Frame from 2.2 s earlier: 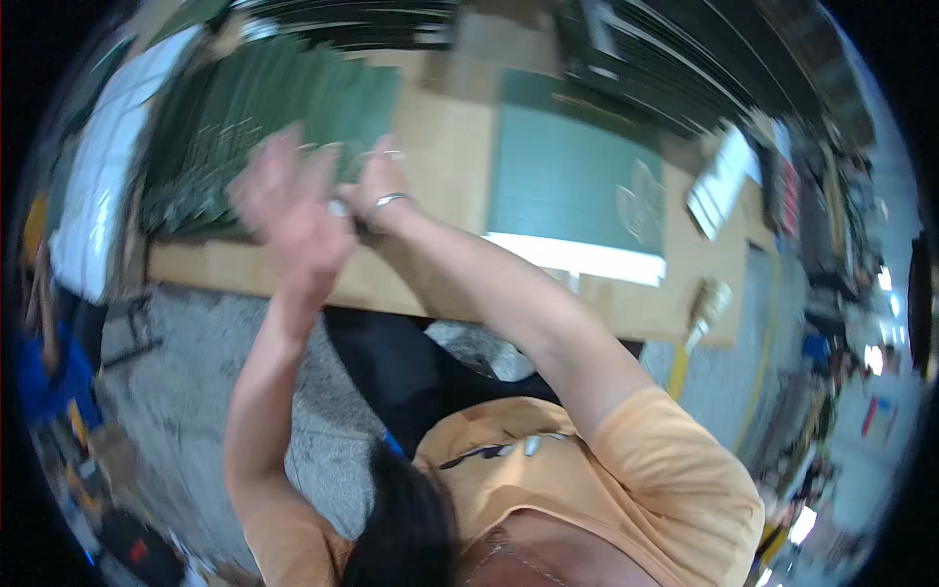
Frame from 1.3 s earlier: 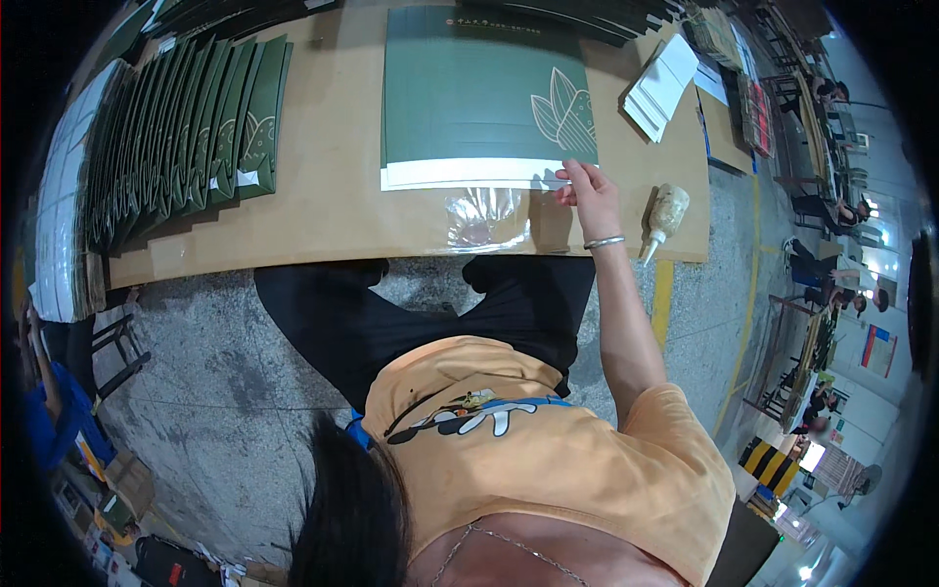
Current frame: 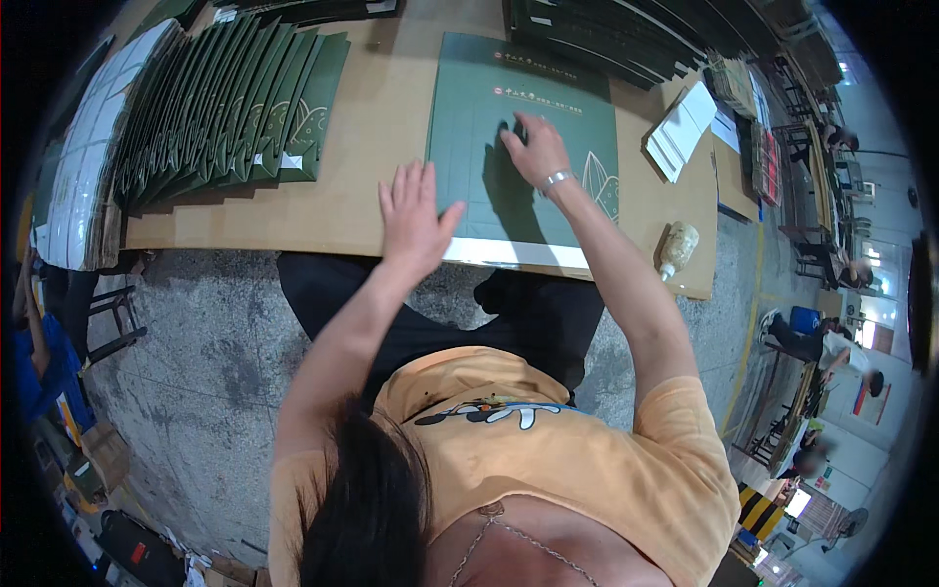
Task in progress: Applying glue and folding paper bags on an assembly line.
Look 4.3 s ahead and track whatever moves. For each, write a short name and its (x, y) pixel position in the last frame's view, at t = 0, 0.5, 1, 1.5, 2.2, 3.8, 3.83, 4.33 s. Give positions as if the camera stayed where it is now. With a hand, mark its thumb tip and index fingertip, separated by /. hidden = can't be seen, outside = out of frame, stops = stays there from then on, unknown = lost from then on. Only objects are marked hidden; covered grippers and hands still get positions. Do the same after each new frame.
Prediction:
flat green paper bag with white edge: (524, 169) (538, 164) (566, 184) (565, 224) (540, 249) (523, 252) (520, 250) (518, 246)
left hand: (453, 203)/(430, 169) (464, 207)/(437, 172) (470, 172)/(427, 123) (561, 227)/(498, 124) (509, 195)/(472, 165) (460, 252)/(448, 247) (456, 255)/(446, 253) (439, 268)/(434, 283)
right hand: (504, 134)/(515, 113) (513, 79)/(530, 59) (624, 34)/(629, 49) (602, 95)/(593, 105) (502, 110)/(516, 118) (483, 139)/(512, 119) (482, 139)/(511, 118) unknown

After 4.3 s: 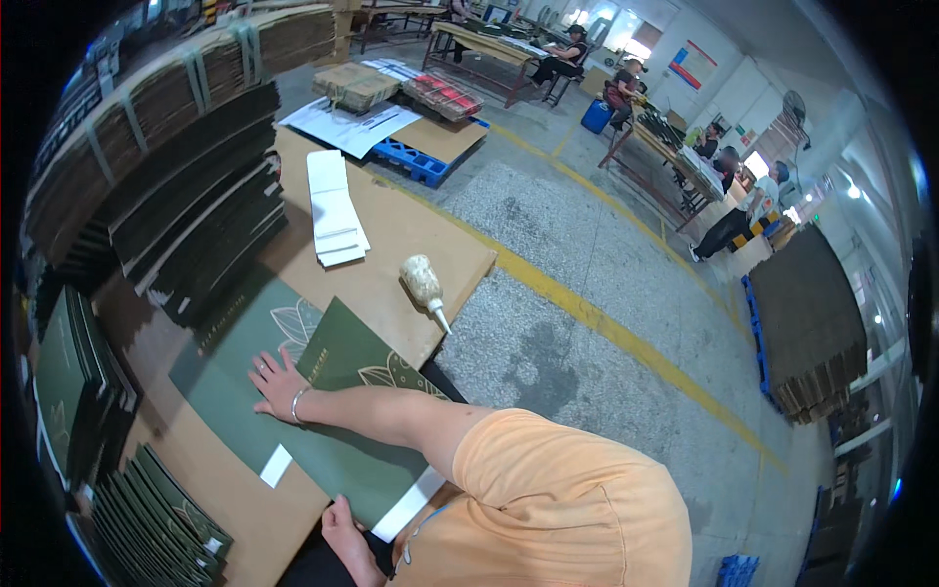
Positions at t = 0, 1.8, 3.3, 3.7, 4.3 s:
flat green paper bag with white edge: (359, 418) (310, 413) (320, 411) (317, 392) (326, 384)
left hand: (338, 497)/(349, 506) (257, 403)/(223, 409) (272, 406)/(234, 411) (269, 386)/(234, 392) (265, 381)/(227, 387)

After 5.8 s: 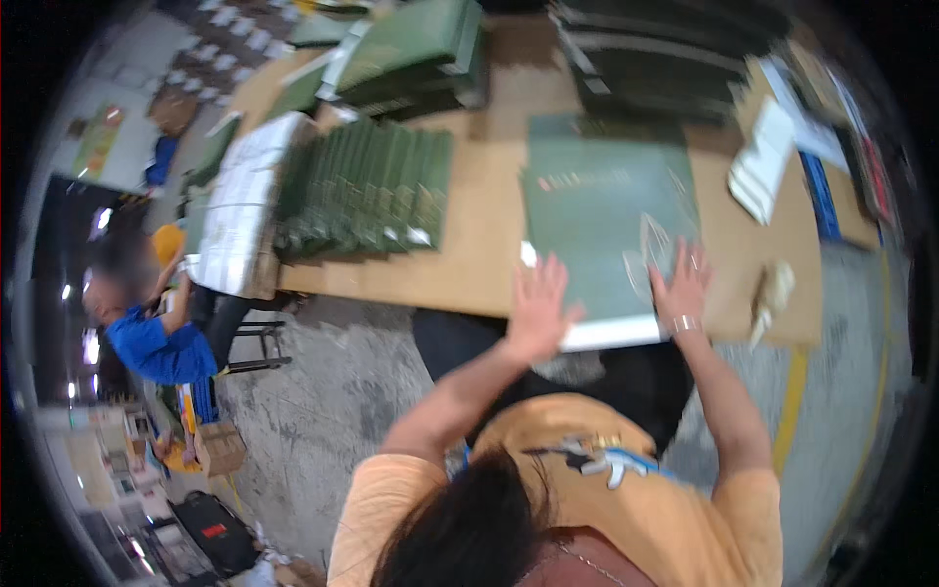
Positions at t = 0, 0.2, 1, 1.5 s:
left hand: (573, 313)/(565, 275) (523, 317)/(547, 281) (541, 307)/(542, 282) (533, 321)/(542, 281)
right hand: (653, 270)/(684, 241) (655, 259)/(687, 231) (693, 319)/(680, 298) (685, 329)/(684, 297)

